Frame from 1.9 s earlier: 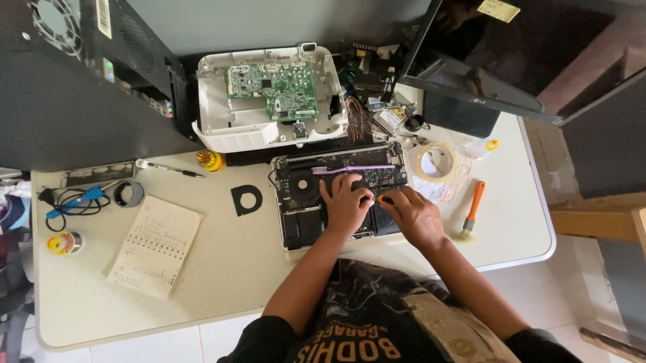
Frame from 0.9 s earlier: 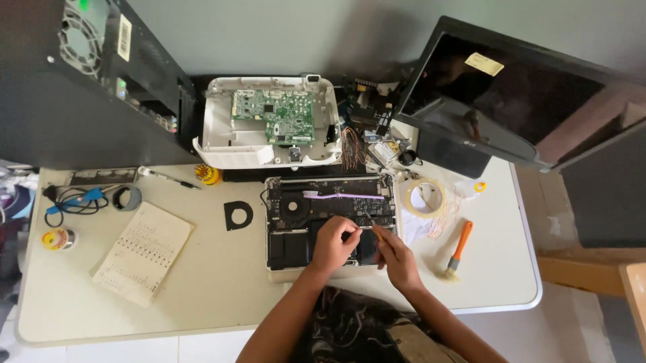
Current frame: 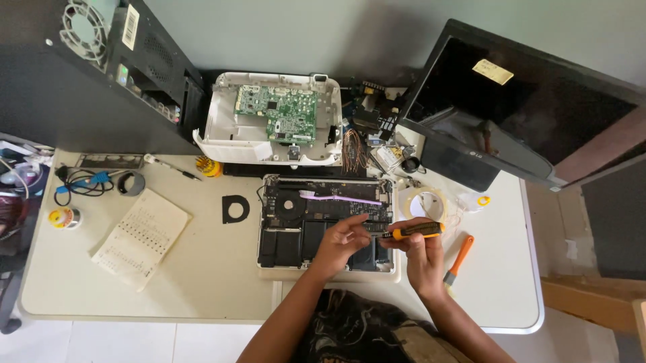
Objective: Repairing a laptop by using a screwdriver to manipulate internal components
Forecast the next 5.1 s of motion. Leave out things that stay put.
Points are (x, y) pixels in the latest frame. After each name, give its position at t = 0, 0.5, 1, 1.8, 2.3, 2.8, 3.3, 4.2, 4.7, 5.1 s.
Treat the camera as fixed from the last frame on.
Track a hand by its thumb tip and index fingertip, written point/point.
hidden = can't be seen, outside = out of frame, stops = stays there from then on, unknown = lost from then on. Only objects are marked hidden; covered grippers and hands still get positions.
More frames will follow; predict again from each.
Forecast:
orange and black screwdriver: (412, 231) (419, 245) (401, 233) (381, 217) (374, 218) (368, 220) (365, 224) (355, 232) stops
left hand: (369, 242)/(366, 216) (371, 243)/(367, 208) (373, 239)/(369, 202) (350, 248)/(344, 218) (350, 248)/(347, 225) (350, 249)/(347, 231) stops
right hand: (418, 233)/(402, 222) (422, 254)/(413, 234) (395, 237)/(387, 228) (381, 217)/(378, 215) (372, 219)/(370, 215) (361, 224)/(363, 218) (358, 230)/(359, 222) (353, 239)/(349, 225) stops

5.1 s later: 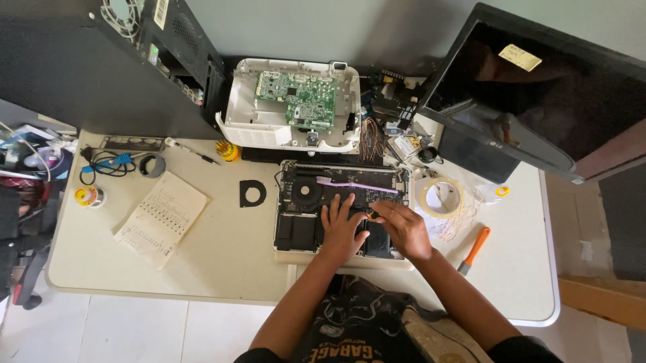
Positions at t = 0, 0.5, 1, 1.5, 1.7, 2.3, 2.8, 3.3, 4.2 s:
right hand: (374, 218)/(371, 207) (374, 218)/(371, 210) (376, 221)/(369, 214) (371, 222)/(368, 207) (374, 225)/(369, 214) (378, 224)/(379, 210) (380, 228)/(381, 212) (382, 225)/(384, 209) (387, 222)/(388, 206)

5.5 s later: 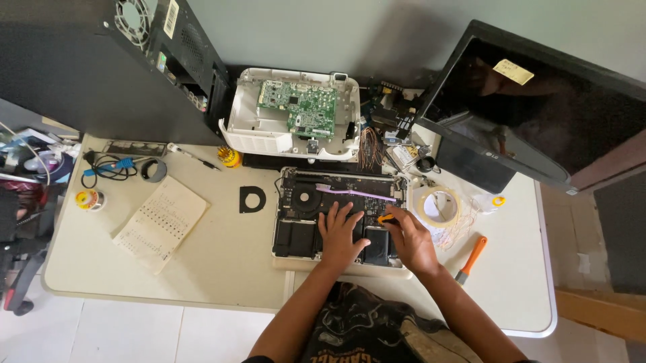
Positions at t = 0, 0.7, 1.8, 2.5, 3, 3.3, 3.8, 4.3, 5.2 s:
orange and black screwdriver: (387, 219) (382, 217) (388, 215) (385, 217) (380, 220) (375, 223) stops
left hand: (368, 243)/(362, 214) (365, 245)/(362, 222) (369, 265)/(365, 212) stops
right hand: (387, 224)/(388, 206) (382, 224)/(384, 203) (388, 221)/(394, 200) (387, 223)/(392, 201) (379, 225)/(379, 207) (375, 227)/(373, 214) (375, 226)/(371, 216) (375, 226)/(369, 214) (375, 228)/(371, 220)

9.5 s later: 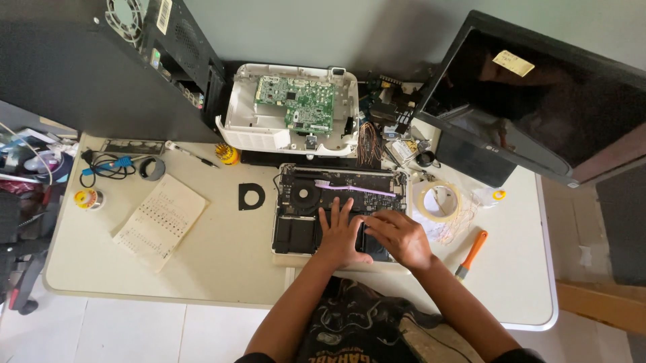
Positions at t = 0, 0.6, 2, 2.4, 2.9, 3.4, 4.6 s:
orange and black screwdriver: (368, 221) (368, 220) (368, 220) (376, 219) (386, 219) (385, 224) (379, 227)
left hand: (371, 265)/(362, 221) (371, 265)/(361, 222) (370, 266)/(361, 222) (371, 266)/(364, 218) (372, 237)/(361, 218) (364, 222)/(365, 220) (370, 228)/(367, 227)
right hand: (369, 228)/(365, 219) (367, 225)/(362, 214) (368, 227)/(364, 215) (379, 225)/(377, 212) (394, 223)/(393, 210) (394, 226)/(393, 213) (386, 231)/(382, 218)

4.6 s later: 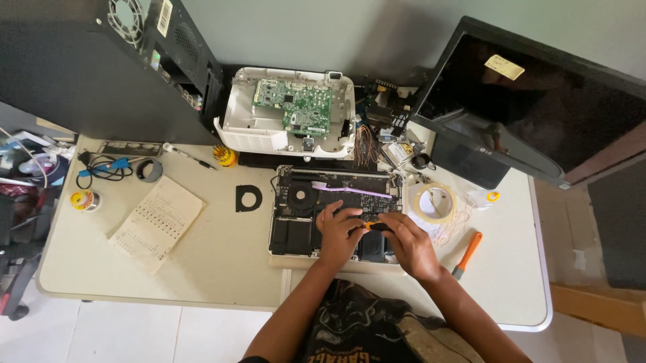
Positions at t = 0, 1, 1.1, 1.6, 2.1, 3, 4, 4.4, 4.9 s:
left hand: (368, 228)/(365, 227) (365, 242)/(357, 214) (363, 241)/(357, 213) (361, 241)/(359, 215) (363, 243)/(360, 224) stops

